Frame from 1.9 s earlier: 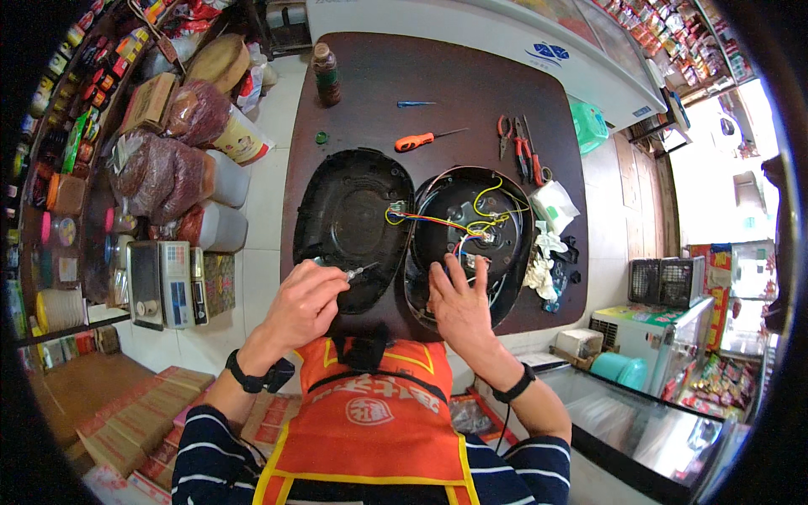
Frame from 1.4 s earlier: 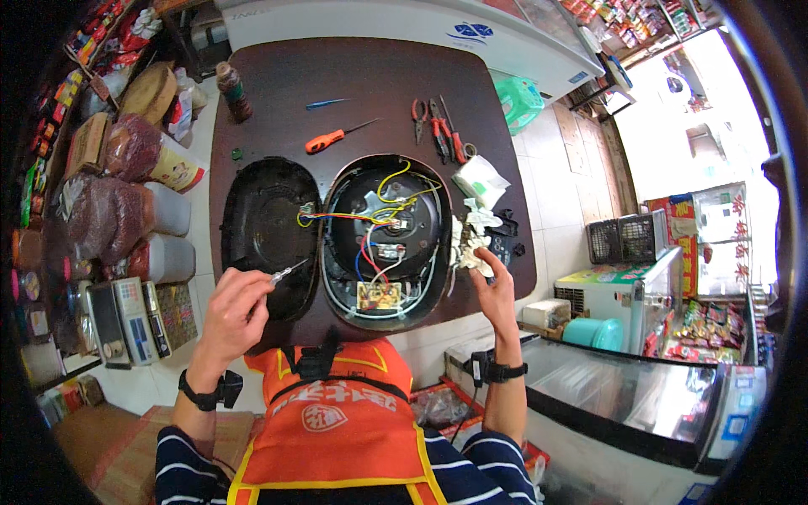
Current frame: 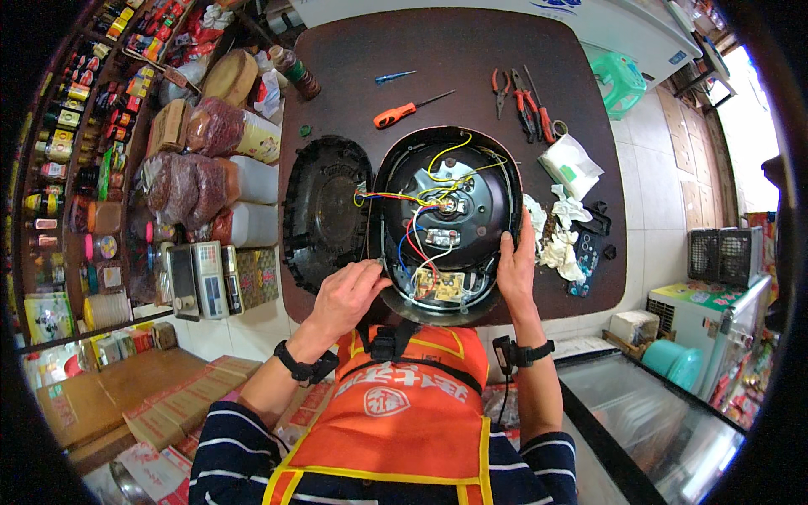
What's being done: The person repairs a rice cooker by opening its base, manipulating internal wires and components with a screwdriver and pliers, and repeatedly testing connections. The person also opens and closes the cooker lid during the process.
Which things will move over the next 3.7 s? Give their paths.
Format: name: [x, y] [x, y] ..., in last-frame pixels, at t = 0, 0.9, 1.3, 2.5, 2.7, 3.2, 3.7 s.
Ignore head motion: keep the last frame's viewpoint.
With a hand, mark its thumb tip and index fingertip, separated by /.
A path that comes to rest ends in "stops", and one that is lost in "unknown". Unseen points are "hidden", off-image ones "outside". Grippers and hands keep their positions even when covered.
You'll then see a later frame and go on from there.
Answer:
clear-handled tester screwdriver: hidden [340, 299] [393, 312] [388, 299] stops
left hand: [386, 284]/[379, 269] [341, 299]/[327, 293] [392, 328]/[382, 308] [384, 309]/[377, 291] [379, 306]/[372, 290] [388, 307]/[383, 292] [382, 306]/[382, 291]

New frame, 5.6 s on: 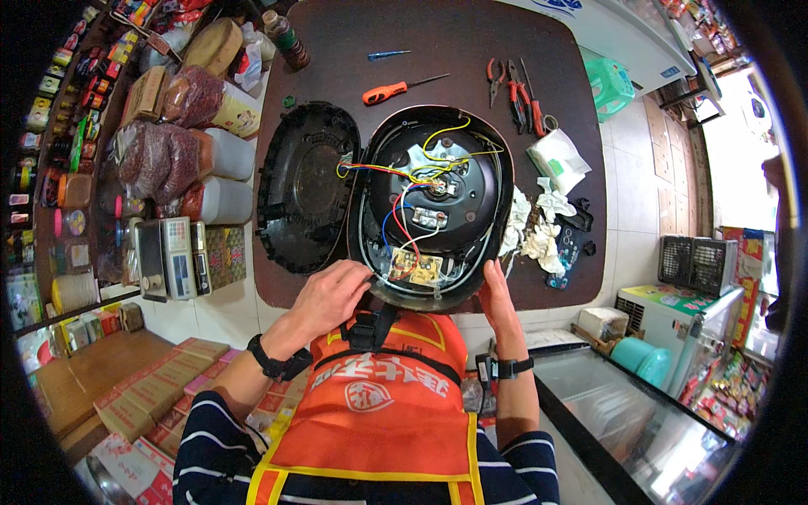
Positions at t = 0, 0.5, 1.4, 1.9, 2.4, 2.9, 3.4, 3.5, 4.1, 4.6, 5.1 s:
clear-handled tester screwdriver: [375, 276] [377, 278] [390, 283] [394, 279] [341, 186] [401, 88] [434, 97] [434, 97] [434, 97] hidden hidden
orange-handled screwdriver: [395, 88] [395, 88] [395, 88] [395, 88] [395, 88] [395, 88] [398, 88] [395, 88] [311, 50] [364, 291] [363, 291]
left hand: [367, 288]/[368, 275] [366, 288]/[367, 276] [379, 295]/[364, 286] [374, 296]/[370, 292] [301, 217]/[311, 200] [377, 100]/[383, 95] [379, 100]/[385, 87] [374, 97]/[381, 84] [291, 69]/[294, 47] [351, 309]/[341, 289] [354, 306]/[343, 291]
right hand: [486, 262]/[481, 242] [486, 261]/[482, 242] [480, 262]/[482, 238] [477, 261]/[481, 236] [479, 262]/[479, 241] [471, 270]/[478, 245] [469, 278]/[478, 250] [468, 278]/[478, 249] [468, 259]/[479, 231] [475, 247]/[479, 227] [475, 246]/[479, 229]

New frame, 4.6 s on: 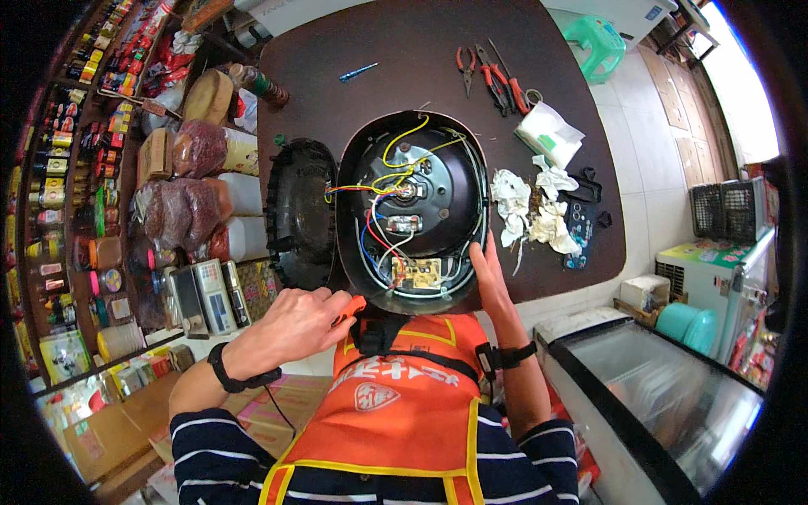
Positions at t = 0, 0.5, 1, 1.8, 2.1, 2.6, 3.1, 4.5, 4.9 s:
orange-handled screwdriver: [357, 304] [362, 304] [362, 305] [364, 308] [363, 307] [358, 304] [362, 304] [380, 302] [384, 299]
left hand: [350, 322]/[338, 305] [357, 319]/[345, 306] [355, 322]/[348, 305] [352, 329]/[357, 310] [353, 328]/[359, 309] [358, 316]/[354, 295] [362, 315]/[359, 298] [361, 324]/[363, 302] [364, 322]/[369, 300]

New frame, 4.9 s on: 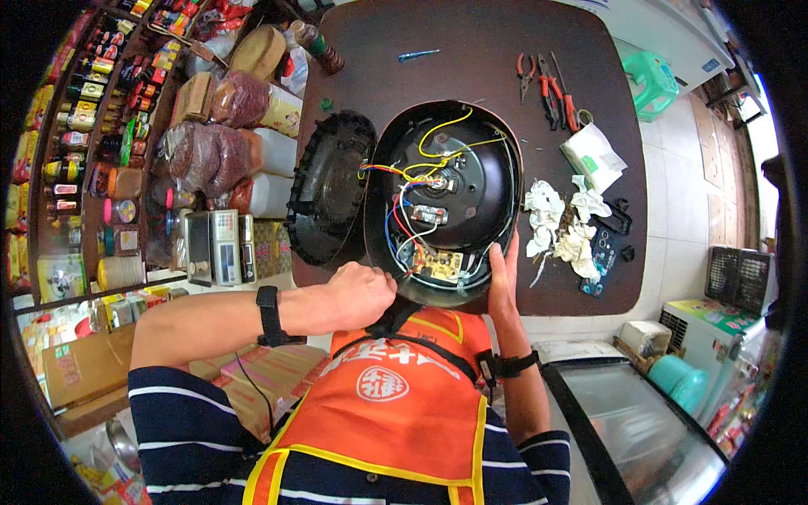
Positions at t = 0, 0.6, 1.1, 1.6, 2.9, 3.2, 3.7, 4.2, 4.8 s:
rice cooker body with exposed wiring: [444, 203] [446, 202] [448, 202] [446, 203] [441, 201] [442, 202] [446, 201] [451, 199] [467, 200]
orange-handled screwdriver: [399, 282] hidden hidden hidden hidden hidden hidden [382, 295] [325, 278]
left hand: [374, 300]/[383, 280] [391, 325]/[409, 297] [402, 326]/[417, 297] [401, 325]/[417, 295] [431, 318]/[421, 311] [423, 321]/[424, 305] [432, 323]/[433, 304] [371, 309]/[382, 291] [315, 294]/[322, 274]

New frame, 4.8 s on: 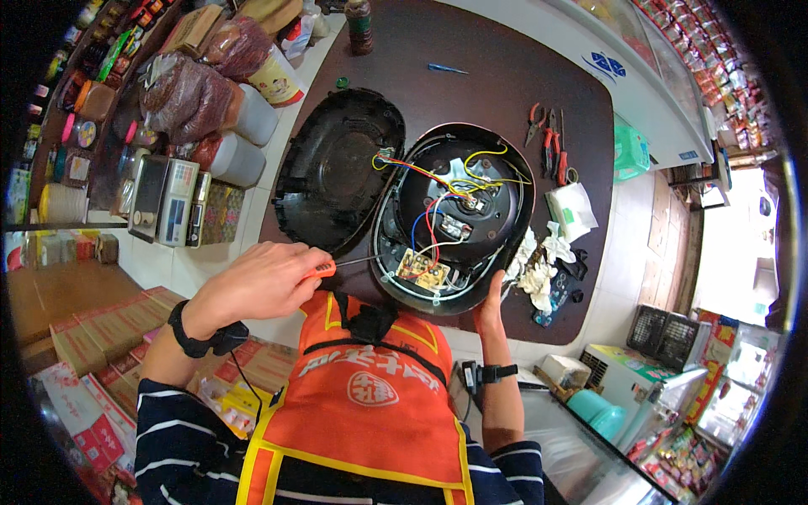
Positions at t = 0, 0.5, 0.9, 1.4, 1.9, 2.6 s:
orange-handled screwdriver: [328, 268] [316, 268] [312, 276] [314, 260] [338, 305] [307, 292]
left hand: [315, 283]/[324, 262] [303, 282]/[314, 266] [294, 291]/[310, 269] [298, 283]/[311, 257] [320, 320]/[334, 301] [286, 310]/[301, 289]
right hand: [501, 270]/[478, 257] [503, 270]/[482, 260] [506, 270]/[488, 259] [507, 267]/[490, 258] [484, 290]/[494, 270] [381, 300]/[387, 265]

